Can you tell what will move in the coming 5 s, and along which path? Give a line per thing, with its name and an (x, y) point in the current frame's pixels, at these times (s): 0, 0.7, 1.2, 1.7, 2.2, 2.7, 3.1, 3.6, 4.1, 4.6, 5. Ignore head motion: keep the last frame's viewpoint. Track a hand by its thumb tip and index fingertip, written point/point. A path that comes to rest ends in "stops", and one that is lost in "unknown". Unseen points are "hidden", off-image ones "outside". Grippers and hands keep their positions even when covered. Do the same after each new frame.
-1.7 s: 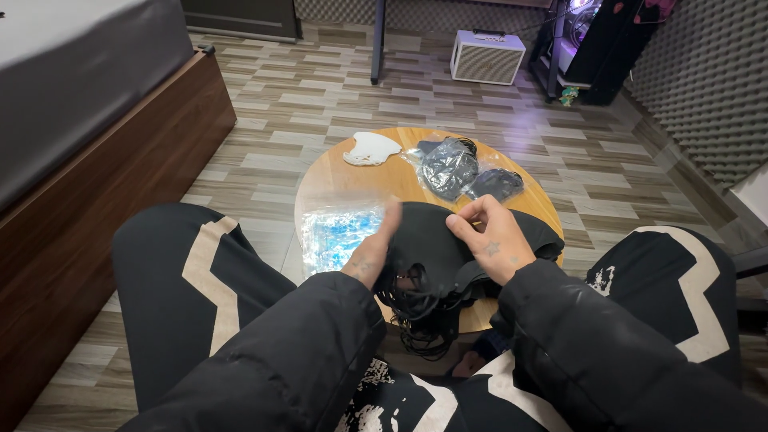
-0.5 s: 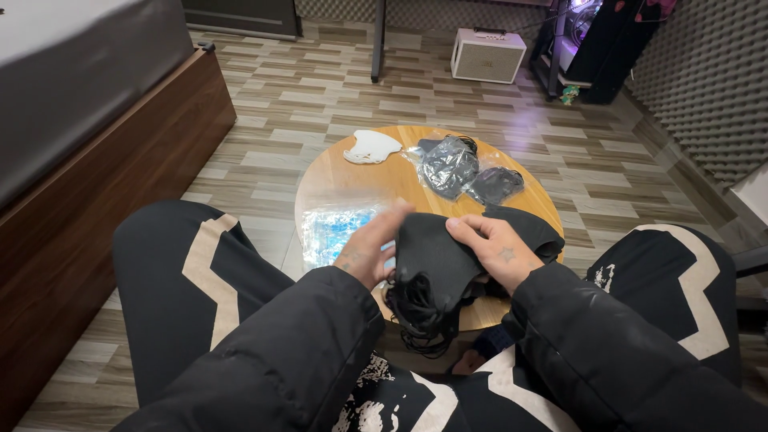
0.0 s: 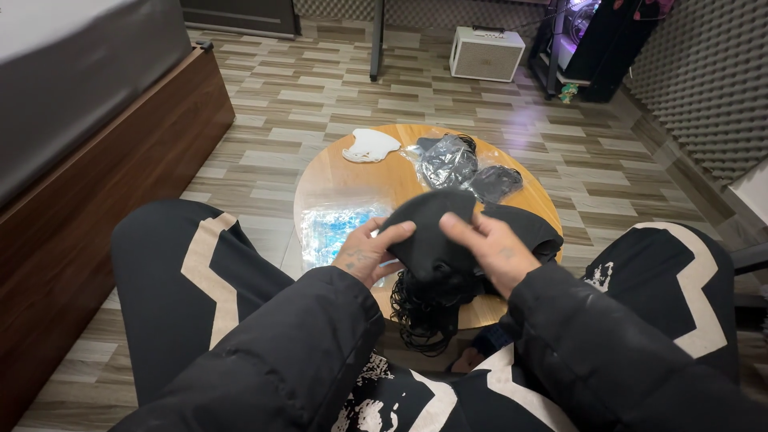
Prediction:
stack of black face masks: (432, 234) (474, 244) (471, 241) (464, 227) (462, 238) (520, 163) (493, 191) (472, 210) (467, 219) (455, 213) (449, 220)
clear plastic bag: hidden (350, 235) (349, 223) (418, 157) (428, 171) (439, 188) (447, 225) (464, 223) (469, 226) (464, 214) (460, 222)
left hand: (415, 224)/(403, 225) (333, 246)/(301, 246) (323, 227)/(321, 224) (404, 187)/(392, 162) (411, 170)/(404, 176) (434, 195)/(429, 187) (453, 215)/(448, 198) (452, 209)/(445, 197) (445, 162)/(418, 135) (457, 203)/(444, 198) (464, 213)/(443, 213)
right hand: (436, 214)/(437, 216) (471, 233)/(478, 242) (467, 231)/(476, 237) (471, 221)/(473, 221) (466, 233)/(467, 226) (523, 156)/(527, 146) (487, 191)/(481, 182) (495, 207)/(490, 212) (497, 216)/(484, 218) (488, 205)/(477, 213) (482, 211)/(473, 221)

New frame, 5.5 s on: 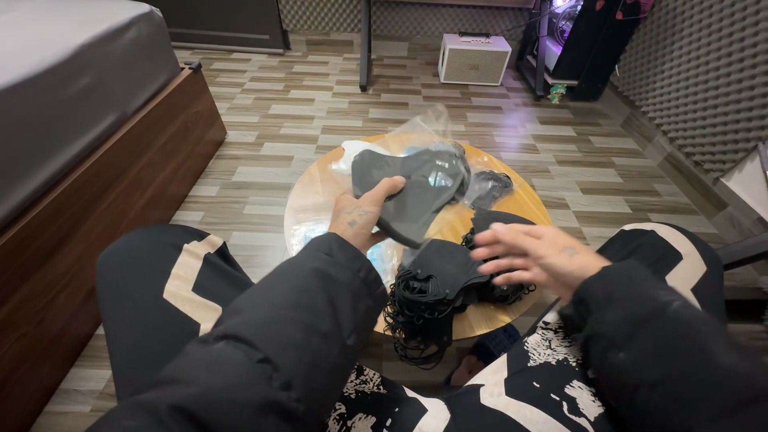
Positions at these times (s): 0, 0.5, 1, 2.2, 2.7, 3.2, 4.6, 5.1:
stack of black face masks: (406, 190) (467, 203) (461, 196) (561, 156) hidden hidden hidden hidden
clear plastic bag: (414, 180) (470, 191) (457, 194) (564, 149) hidden hidden hidden hidden
left hand: (416, 177)/(385, 189) (433, 185)/(424, 194) (451, 197)/(432, 198) (358, 195)/(363, 197) (330, 199)/(333, 198) (324, 209)/(327, 208) (328, 216)/(330, 214) (334, 218)/(337, 218)
right hand: (490, 226)/(476, 240) (481, 219)/(487, 220) (484, 199)/(489, 211) (604, 167)/(611, 164) unknown

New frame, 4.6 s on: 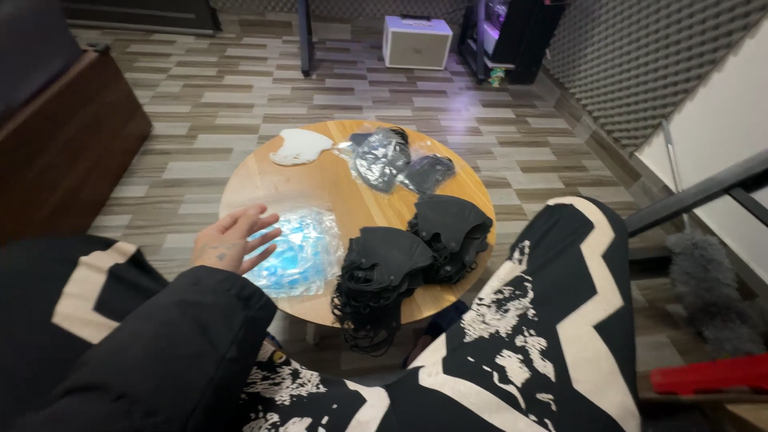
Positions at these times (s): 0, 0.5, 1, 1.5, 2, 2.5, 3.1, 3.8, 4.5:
bunch of black face masks: hidden hidden hidden hidden (385, 251) (386, 250) (355, 259) (324, 253) (324, 253)
left hand: (257, 215)/(262, 212) (264, 217)/(270, 216) (262, 217)/(263, 222) (257, 214)/(266, 244) (282, 225)/(281, 264) (323, 265)/(318, 284) (355, 243)/(353, 250) (321, 243)/(318, 250) (314, 243)/(311, 248)

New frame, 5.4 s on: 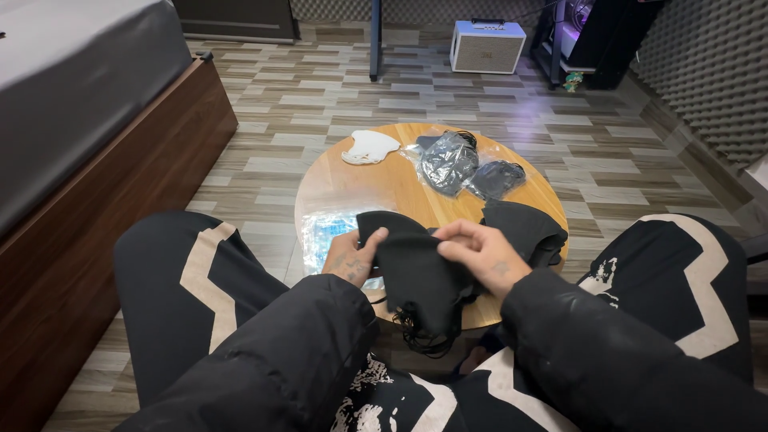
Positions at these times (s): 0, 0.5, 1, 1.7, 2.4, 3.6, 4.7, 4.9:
bunch of black face masks: (384, 230) (413, 256) (422, 269) (426, 267) (390, 244) (390, 239) (419, 267) (422, 265)
black face mask: hidden hidden hidden hidden (449, 253) (477, 247) (428, 267) (427, 265)
left hand: (390, 227)/(387, 240) (409, 231)/(411, 254) (417, 231)/(418, 243) (395, 215)/(405, 219) (382, 234)/(377, 243) (382, 230)/(376, 236) (430, 251)/(430, 262) (414, 213)/(427, 245)
right hand: (443, 247)/(436, 235) (443, 242)/(449, 242) (441, 241)/(437, 240) (447, 236)/(436, 240) (458, 275)/(466, 247) (500, 225)/(499, 223) (437, 239)/(444, 237) (440, 237)/(446, 234)

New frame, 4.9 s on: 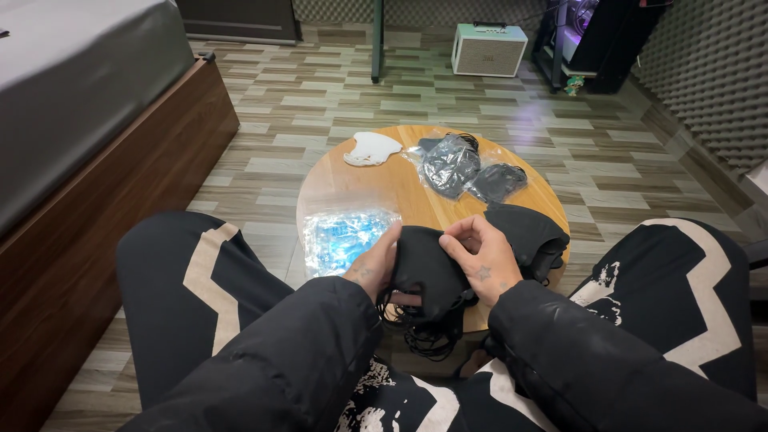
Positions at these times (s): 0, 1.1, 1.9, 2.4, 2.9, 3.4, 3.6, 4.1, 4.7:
bunch of black face masks: (424, 266) (427, 262) (402, 248) (402, 249) (402, 247) (396, 241) (404, 246) (422, 257) (428, 263)
black face mask: hidden hidden (452, 254) (455, 258) (466, 254) (462, 252) (425, 255) (429, 257) hidden
left hand: (416, 214)/(429, 246) (400, 214)/(405, 223) (400, 238)/(395, 241) (400, 239)/(399, 241) (400, 239)/(397, 241) (391, 230)/(388, 235) (408, 236)/(407, 243) (424, 240)/(425, 256) (418, 230)/(415, 239)
right hand: (441, 239)/(448, 236) (450, 236)/(438, 237) (457, 279)/(474, 244) (468, 263)/(479, 249) (487, 241)/(482, 234) (473, 230)/(466, 223) (443, 235)/(437, 225) (441, 236)/(449, 234) (445, 231)/(440, 238)

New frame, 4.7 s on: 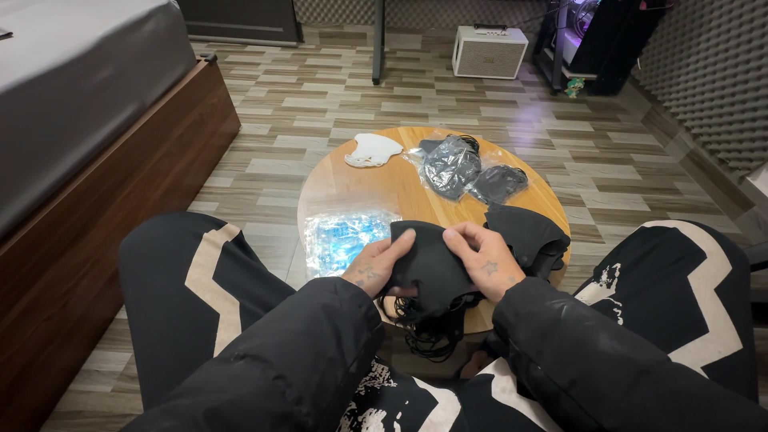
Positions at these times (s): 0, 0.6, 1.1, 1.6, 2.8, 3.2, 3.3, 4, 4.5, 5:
bunch of black face masks: (428, 264) (428, 262) (434, 259) (399, 244) (391, 230) (412, 253) (421, 256) (426, 260) stops
black face mask: hidden hidden hidden (451, 257) (440, 261) (432, 259) (430, 258) hidden hidden hidden
left hand: (418, 231)/(416, 239) (400, 217)/(408, 217) (430, 250)/(428, 260) (394, 240)/(388, 245) (401, 236)/(395, 243) (426, 244)/(425, 256) (427, 244)/(426, 253) (418, 238)/(418, 242) (396, 215)/(403, 212) (402, 219)/(410, 216)
right hand: (445, 232)/(441, 239) (444, 234)/(433, 242) (448, 224)/(440, 240) (459, 278)/(472, 250) (452, 231)/(448, 221) (441, 232)/(451, 228) (440, 233)/(449, 233) (444, 229)/(446, 225) (447, 234)/(441, 237) (442, 236)/(435, 241)

